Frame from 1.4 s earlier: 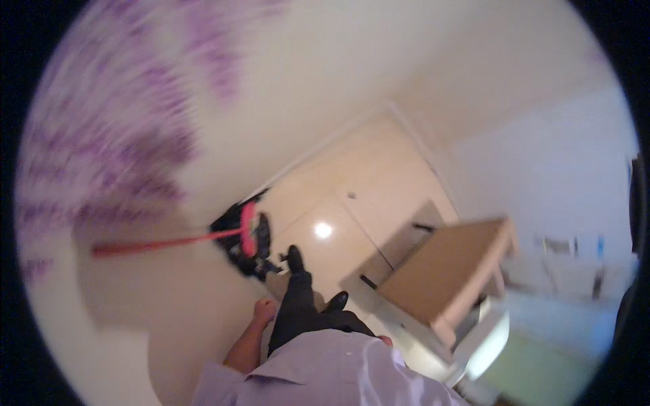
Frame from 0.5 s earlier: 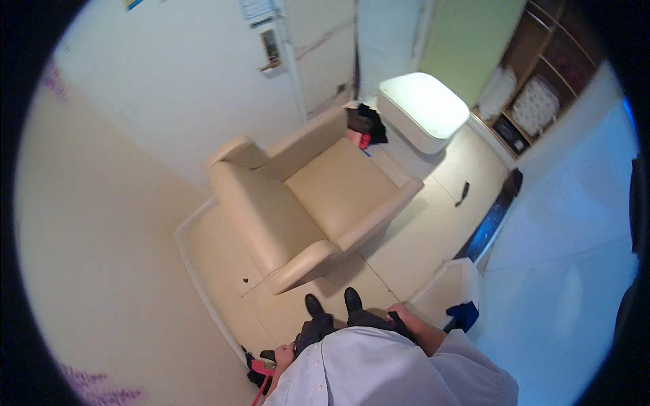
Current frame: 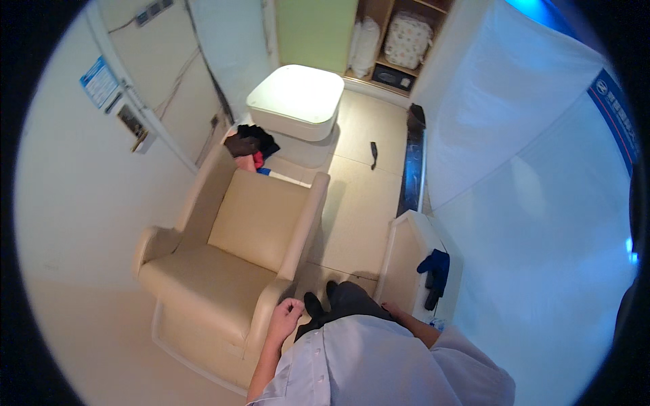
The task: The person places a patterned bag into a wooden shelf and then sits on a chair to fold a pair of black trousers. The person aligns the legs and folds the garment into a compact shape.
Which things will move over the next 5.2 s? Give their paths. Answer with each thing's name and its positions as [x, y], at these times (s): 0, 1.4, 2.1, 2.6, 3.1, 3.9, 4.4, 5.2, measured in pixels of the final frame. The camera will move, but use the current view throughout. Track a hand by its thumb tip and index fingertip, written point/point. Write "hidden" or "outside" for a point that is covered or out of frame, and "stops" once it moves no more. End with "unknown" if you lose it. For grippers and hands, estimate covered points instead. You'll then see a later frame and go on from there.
left hand: [301, 304]/[302, 308] [335, 166]/[325, 164] [324, 129]/[323, 135] [330, 98]/[330, 102] [316, 78]/[315, 84] [240, 61]/[243, 70] [241, 64]/[242, 73] [248, 56]/[245, 58]
right hand: [378, 308]/[378, 308] [416, 174]/[414, 177] [397, 131]/[397, 134] [368, 80]/[371, 85] [363, 52]/[368, 57] [305, 55]/[306, 60] [310, 56]/[313, 59] [312, 54]/[315, 58]

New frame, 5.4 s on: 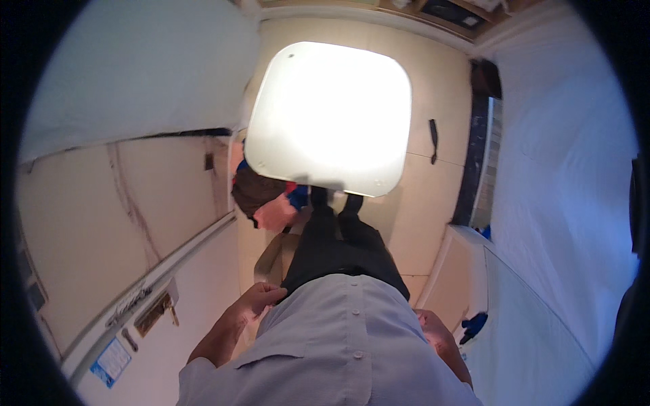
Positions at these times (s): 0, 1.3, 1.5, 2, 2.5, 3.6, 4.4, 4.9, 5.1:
left hand: [285, 289]/[284, 301] [311, 271]/[309, 269] [310, 272]/[311, 270] [308, 284]/[309, 279] [330, 278]/[322, 281] [259, 319]/[255, 315] [238, 326]/[243, 327] [244, 329]/[250, 331] [272, 298]/[273, 303]
right hand: [408, 329]/[413, 325] [392, 313]/[395, 312] [395, 301]/[397, 297] [402, 294]/[396, 287] [395, 307]/[389, 296] [360, 346]/[360, 337] [368, 341]/[365, 332] [388, 360]/[382, 351] [394, 330]/[391, 326]

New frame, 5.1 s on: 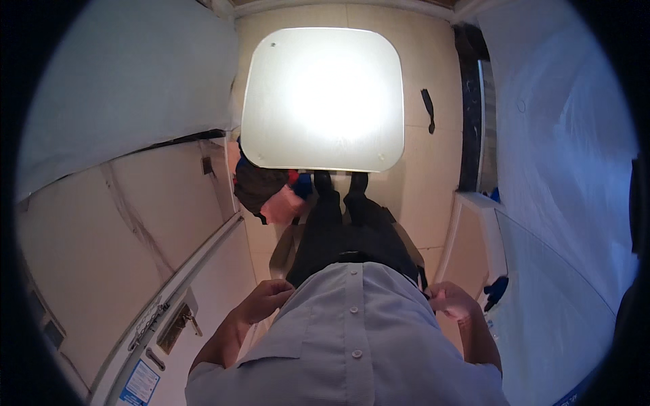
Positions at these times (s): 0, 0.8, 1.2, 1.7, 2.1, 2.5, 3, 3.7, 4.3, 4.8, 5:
left hand: [296, 294]/[298, 299] [379, 256]/[379, 257] [389, 239]/[384, 246] [390, 222]/[386, 229] [386, 223]/[386, 228] [379, 241]/[379, 240] [386, 291]/[382, 284] [362, 291]/[367, 278] [359, 243]/[360, 240] [345, 260]/[350, 250] [374, 259]/[380, 245]
right hand: [427, 307]/[423, 303] [446, 281]/[441, 271] [434, 268]/[433, 258] [433, 273]/[435, 254] [433, 285]/[433, 261] [430, 290]/[428, 269] [419, 290]/[416, 275] [406, 293]/[408, 279] [404, 278]/[406, 262] [405, 273]/[406, 259] [407, 274]/[407, 258]

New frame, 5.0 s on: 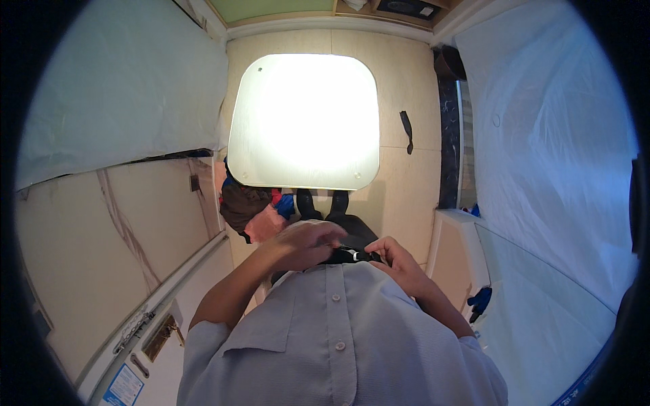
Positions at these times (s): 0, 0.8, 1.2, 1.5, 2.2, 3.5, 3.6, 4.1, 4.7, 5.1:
left hand: [335, 249]/[342, 238] [357, 270]/[358, 255] [339, 271]/[339, 258] [315, 262]/[314, 257] [294, 253]/[286, 244] [303, 248]/[296, 244] [307, 252]/[303, 248] [310, 261]/[302, 261] [297, 246]/[295, 260] [288, 262]/[279, 274]
right hand: [369, 264]/[369, 250] [372, 269]/[373, 255] [365, 273]/[367, 259] [364, 272]/[365, 260] [351, 272]/[355, 262] [373, 273]/[376, 266] [377, 271]/[379, 260] [372, 262]/[371, 252] [351, 277]/[358, 268] [343, 293]/[354, 280]

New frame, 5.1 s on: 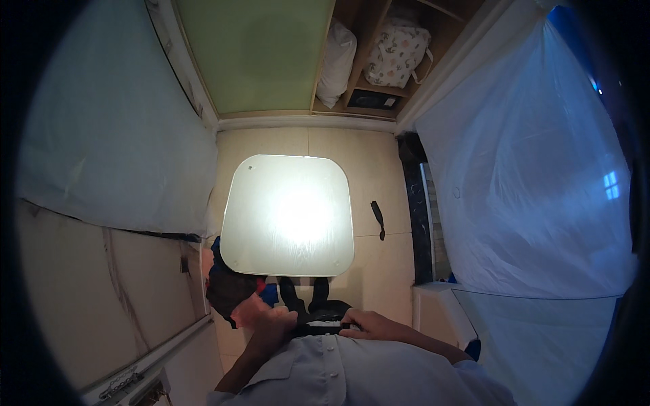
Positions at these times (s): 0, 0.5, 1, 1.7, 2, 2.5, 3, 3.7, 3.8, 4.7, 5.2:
left hand: [295, 316]/[288, 326] [284, 332]/[282, 334] [268, 372]/[267, 366] [279, 345]/[287, 345] [285, 304]/[279, 303] [291, 285]/[274, 274] [282, 289]/[271, 285] [253, 300]/[244, 294] [252, 302]/[241, 294] [254, 310]/[252, 309] [247, 293]/[243, 288]
right hand: [341, 333]/[348, 326] [337, 325]/[342, 320] [337, 326]/[338, 318] [349, 312]/[350, 310] [344, 299]/[347, 292] [332, 278]/[342, 266] [331, 284]/[338, 280] [326, 311]/[333, 301] [325, 310]/[331, 301] unknown

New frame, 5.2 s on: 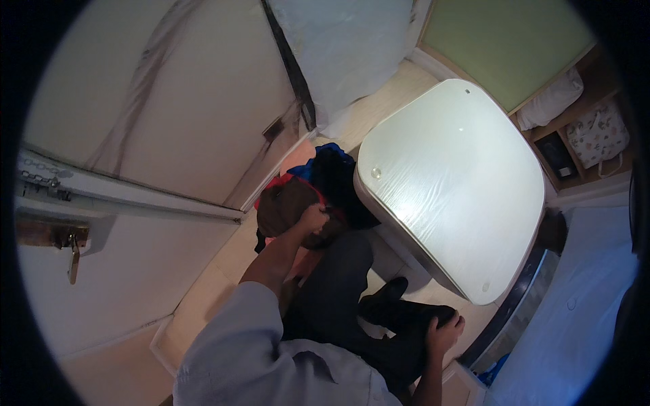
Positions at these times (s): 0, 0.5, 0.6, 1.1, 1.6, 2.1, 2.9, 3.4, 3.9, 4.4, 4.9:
black trousers: [334, 175] [331, 169] [330, 169] [325, 167] [339, 102] [522, 198] [487, 231] [447, 266] [494, 260] [481, 241] [487, 237]
left hand: [326, 220]/[324, 208] [340, 184]/[328, 171] [340, 184]/[328, 174] [311, 154]/[303, 146] [309, 67]/[289, 34] [553, 298]/[598, 258] [482, 301]/[486, 292] [521, 308]/[523, 307] [569, 278]/[566, 283] [497, 289]/[497, 265] [513, 291]/[515, 276]
right hand: [436, 320]/[459, 311] [445, 309]/[467, 299] [447, 306]/[469, 296] [443, 322]/[465, 314] [438, 353]/[459, 346] [449, 357]/[465, 350] [460, 351]/[472, 345] [484, 336]/[474, 315] [554, 346]/[543, 331] [507, 304]/[512, 296] [510, 306]/[519, 300]

